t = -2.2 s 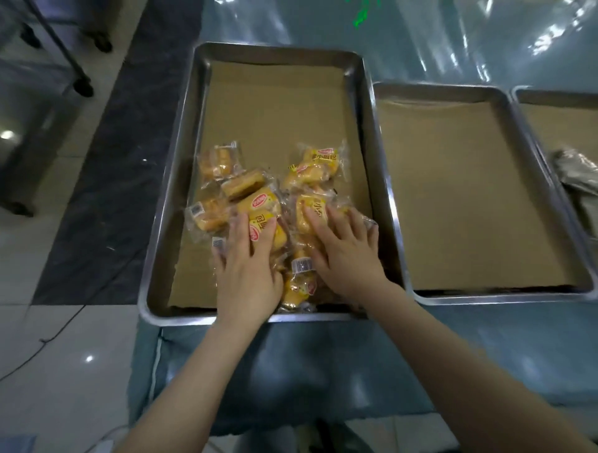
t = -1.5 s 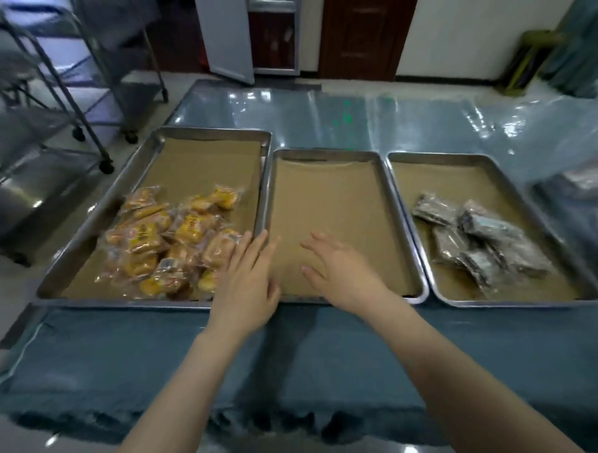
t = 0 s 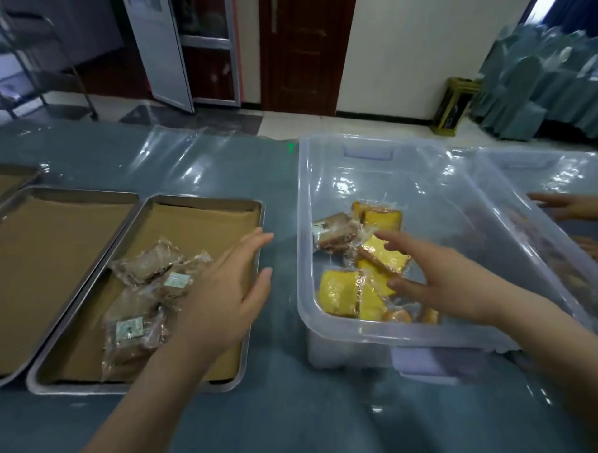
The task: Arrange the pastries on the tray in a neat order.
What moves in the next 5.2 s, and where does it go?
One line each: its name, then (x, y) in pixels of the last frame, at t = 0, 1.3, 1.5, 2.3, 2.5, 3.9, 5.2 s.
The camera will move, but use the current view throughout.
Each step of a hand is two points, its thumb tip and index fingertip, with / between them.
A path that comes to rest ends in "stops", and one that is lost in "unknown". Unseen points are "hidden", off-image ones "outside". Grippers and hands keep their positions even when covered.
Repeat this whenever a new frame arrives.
bunch of wrapped golden buns: (409, 316) (397, 320) (401, 293) (392, 275) (392, 274) (219, 174) outside
bunch of buns in yellow-label wrappers: hidden hidden (340, 319) (350, 333) (347, 336) (89, 231) outside
left hand: (270, 268)/(276, 230) (337, 259)/(337, 240) (337, 262)/(334, 238) (314, 343)/(366, 350) (323, 331)/(362, 345) (72, 268)/(78, 197) outside
right hand: (384, 281)/(371, 231) (397, 321)/(384, 320) (411, 285)/(382, 284) (406, 264)/(378, 255) (406, 261)/(380, 253) (224, 178)/(219, 128) outside

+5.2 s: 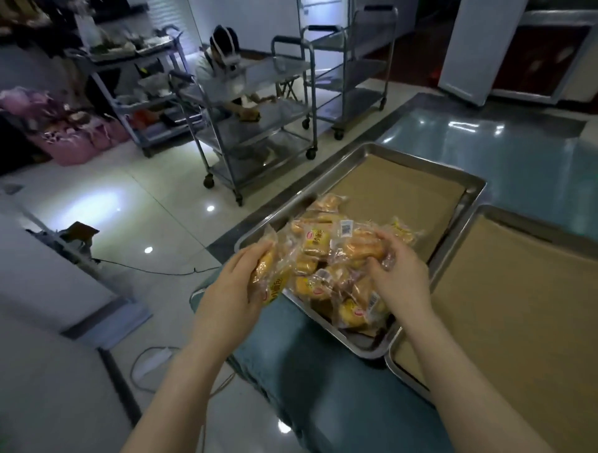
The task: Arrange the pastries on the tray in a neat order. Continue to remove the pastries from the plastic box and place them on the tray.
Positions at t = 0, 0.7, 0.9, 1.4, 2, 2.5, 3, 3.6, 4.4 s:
bunch of wrapped golden buns: (362, 247) (363, 237) (365, 233) (367, 229) (367, 229) (367, 229) hidden hidden hidden
bunch of buns in yellow-label wrappers: (272, 267) (331, 219) (335, 231) (334, 248) (335, 254) (335, 254) hidden hidden hidden
left hand: (263, 284)/(270, 237) (317, 227)/(323, 185) (320, 229)/(324, 192) (320, 243)/(326, 200) (481, 425)/(509, 380) outside unknown
right hand: (369, 258)/(374, 227) (332, 278)/(366, 239) (330, 275)/(366, 235) (346, 277)/(382, 236) outside outside unknown

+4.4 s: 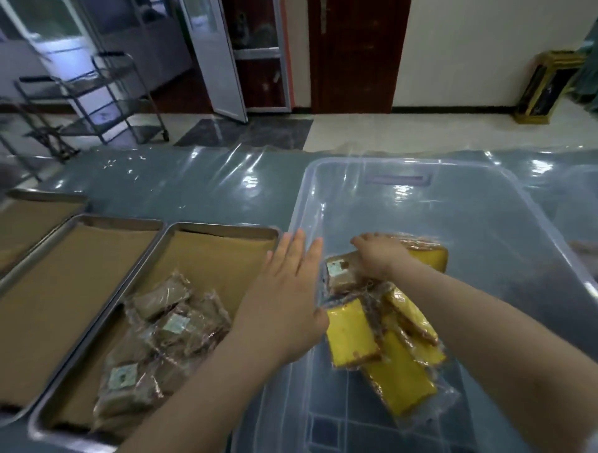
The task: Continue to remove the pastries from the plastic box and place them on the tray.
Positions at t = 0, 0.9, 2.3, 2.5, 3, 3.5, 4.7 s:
bunch of wrapped brown pastries: (347, 271) (377, 256) (182, 339) (191, 338) stops
wrapped yellow cake slice: (350, 333) (350, 333) (350, 333) (350, 333) (350, 333) (350, 333) (342, 388)
wrapped yellow cake slice: (411, 314) (411, 314) hidden hidden hidden (427, 330) (419, 346)
left hand: (328, 293)/(315, 222) (344, 275)/(316, 213) (147, 347)/(144, 340) (156, 343)/(128, 335) (267, 304)/(257, 256) (298, 311)/(302, 259) (351, 368)/(352, 337)
right hand: (352, 265)/(354, 243) (395, 270)/(396, 255) (278, 267)/(285, 240) (282, 268)/(290, 234) (334, 282)/(327, 278) (423, 316)/(418, 286) (407, 350)/(414, 308)

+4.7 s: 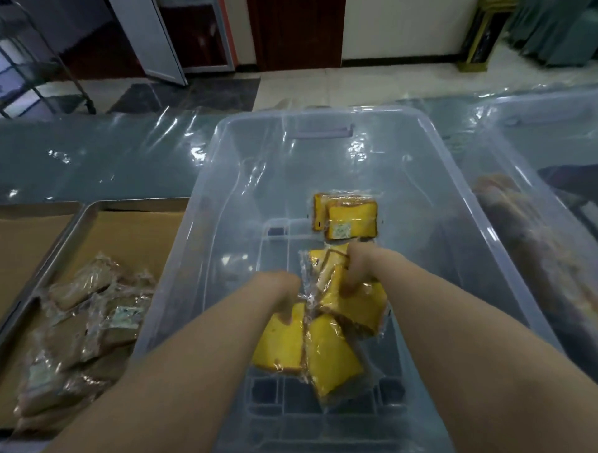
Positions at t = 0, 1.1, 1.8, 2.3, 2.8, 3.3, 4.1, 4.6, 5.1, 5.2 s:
wrapped yellow cake slice: (280, 341) (281, 341) (255, 268) (259, 271) (267, 252) (217, 196) outside outside outside outside
wrapped yellow cake slice: (332, 357) (317, 323) (309, 267) (308, 265) (304, 248) (254, 171) outside outside outside outside
wrapped yellow cake slice: (352, 220) (352, 220) (321, 204) (317, 207) (329, 202) (324, 114) outside outside (0, 286) outside
wrapped yellow cake slice: (348, 291) (339, 265) (349, 254) (347, 260) (348, 265) (327, 203) outside outside outside outside
left hand: (286, 322)/(288, 294) (285, 288)/(290, 282) (293, 241)/(295, 232) (283, 242)/(286, 231) (275, 221)/(284, 213) (192, 132)/(202, 112) outside outside outside outside
right hand: (340, 296)/(349, 258) (332, 260)/(340, 200) (342, 229)/(330, 197) (336, 238)/(326, 210) (339, 240)/(333, 217) (323, 189)/(324, 154) outside outside outside outside

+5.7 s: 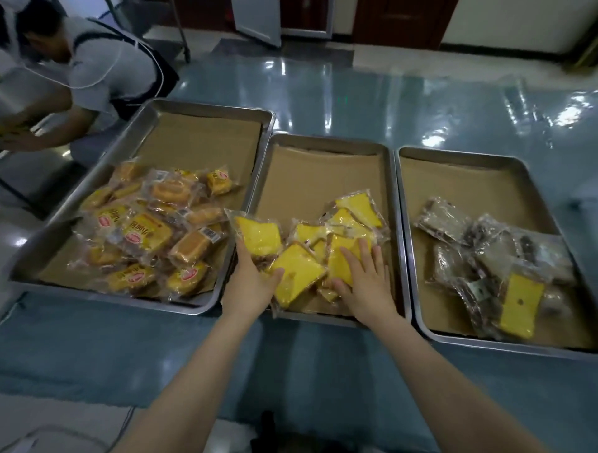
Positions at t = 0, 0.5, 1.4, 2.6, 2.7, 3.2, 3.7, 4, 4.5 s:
wrapped yellow cake slice: (296, 272) (316, 268) (313, 263) (276, 171) (282, 156) (301, 162) stops
wrapped yellow cake slice with a dark spot: (521, 305) (521, 305) (506, 269) (358, 166) (350, 157) (355, 163) stops
wrapped yellow cake slice: (344, 260) (353, 273) stops
left hand: (283, 269)/(241, 228) (294, 277)/(249, 232) (332, 290)/(320, 237) (270, 174)/(264, 148) (278, 165)/(278, 140) (299, 184)/(309, 156) (318, 176)/(316, 152) (315, 174)/(311, 148) (295, 218)/(294, 192)
right hand: (333, 276)/(342, 247) (413, 283)/(408, 273) (499, 319)/(496, 258) (381, 190)/(361, 151) (375, 180)/(354, 149) (348, 175)/(345, 166) (336, 169)/(346, 149) (339, 160)/(355, 140) (355, 213)/(364, 193)

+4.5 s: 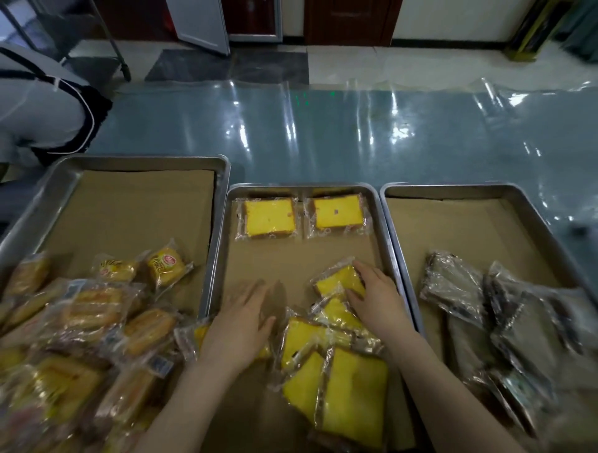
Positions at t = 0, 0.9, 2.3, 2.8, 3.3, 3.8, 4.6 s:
wrapped yellow cake slice: (224, 340) (235, 336) (277, 262) (277, 260) (277, 268) stops
wrapped yellow cake slice: (340, 282) (349, 288) (345, 256) (346, 256) (348, 263) stops
wrapped yellow cake slice: (355, 396) (355, 396) (355, 396) (355, 396) (355, 396) (359, 424) (350, 311)
wrapped yellow cake slice: (304, 386) (304, 386) (304, 386) (304, 386) (304, 386) (310, 387) (267, 314)
left hand: (274, 312)/(267, 274) (258, 355)/(268, 307) (306, 287)/(307, 250) (296, 286)/(298, 250) (265, 345)/(277, 333) (295, 383)/(286, 380) (245, 327)/(233, 314)
right hand: (347, 288)/(354, 257) (327, 305)/(326, 270) (327, 280)/(334, 253) (330, 276)/(335, 252) (370, 325)/(365, 317) (360, 404)/(375, 387) (346, 323)/(355, 279)

